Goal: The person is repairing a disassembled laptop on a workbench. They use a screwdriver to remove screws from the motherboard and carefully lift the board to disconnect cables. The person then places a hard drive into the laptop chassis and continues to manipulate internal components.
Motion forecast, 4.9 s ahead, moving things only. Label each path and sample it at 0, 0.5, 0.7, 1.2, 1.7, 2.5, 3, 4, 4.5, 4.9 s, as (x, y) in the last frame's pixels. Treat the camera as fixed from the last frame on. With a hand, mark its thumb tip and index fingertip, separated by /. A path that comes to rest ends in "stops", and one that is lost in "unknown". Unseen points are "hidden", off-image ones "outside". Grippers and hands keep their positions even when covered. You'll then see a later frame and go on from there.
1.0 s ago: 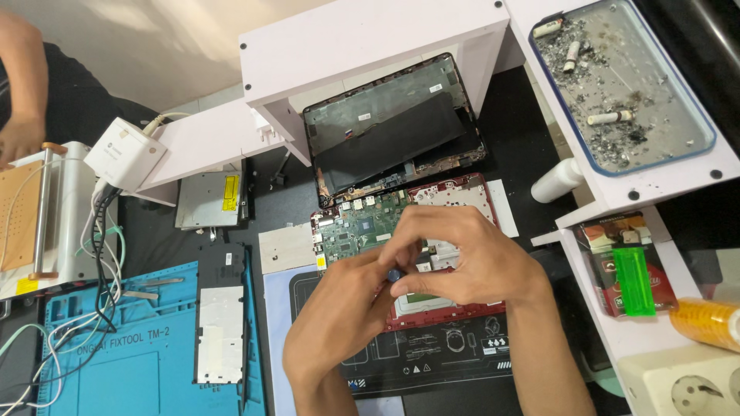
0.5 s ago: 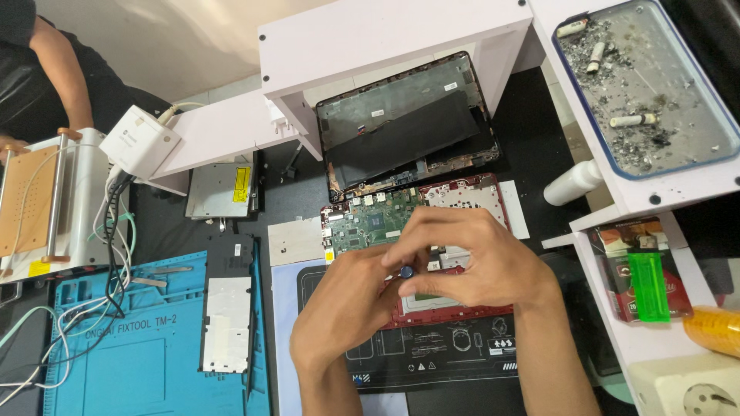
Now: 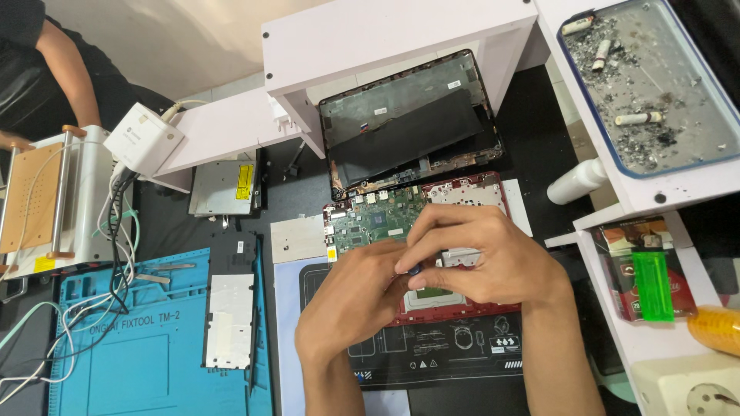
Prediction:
black screwdriver with blue cap: (414, 269) (431, 265) (422, 268) (424, 264) (433, 262) (436, 261) (423, 269) (426, 263) stops
left hand: (409, 283)/(425, 264) (415, 286)/(427, 260) (418, 284)/(432, 261) (418, 286)/(427, 263) (423, 285)/(431, 258) (432, 280)/(434, 254) (428, 281)/(424, 261) (429, 276)/(418, 256) (430, 276)/(423, 254) (422, 275)/(421, 255)
right hand: (415, 290)/(411, 265) (413, 291)/(424, 260) (426, 291)/(417, 264) (420, 290)/(418, 262) (417, 289)/(431, 255) (419, 289)/(432, 250) (426, 283)/(418, 259) (427, 281)/(426, 255) (425, 280)/(435, 254) (420, 283)/(438, 253)

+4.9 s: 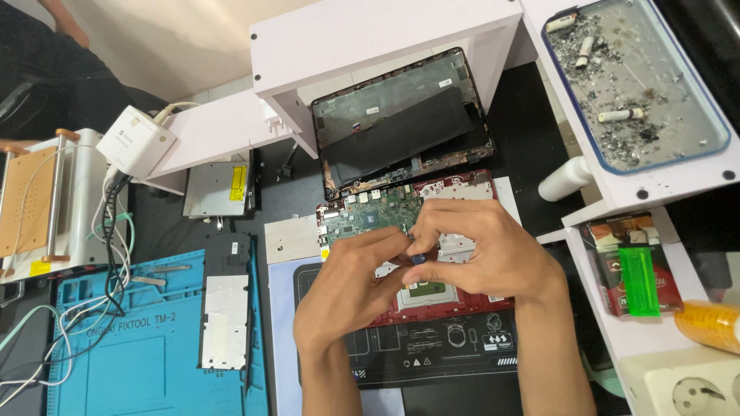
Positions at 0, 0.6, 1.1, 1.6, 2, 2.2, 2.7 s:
black screwdriver with blue cap: (417, 259) (406, 262) (418, 254) (347, 218) (338, 227) (338, 232) (341, 239)
left hand: (410, 273)/(410, 253) (415, 271)/(405, 251) (418, 268)/(418, 249) (339, 220)/(324, 205) (325, 227)/(304, 217) (327, 235)/(308, 222) (325, 239)/(323, 233)
right hand: (407, 281)/(425, 251) (411, 275)/(407, 251) (420, 270)/(422, 246) (429, 248)/(421, 211) (433, 231)/(429, 212) (436, 226)/(433, 208) (433, 229)/(427, 211)

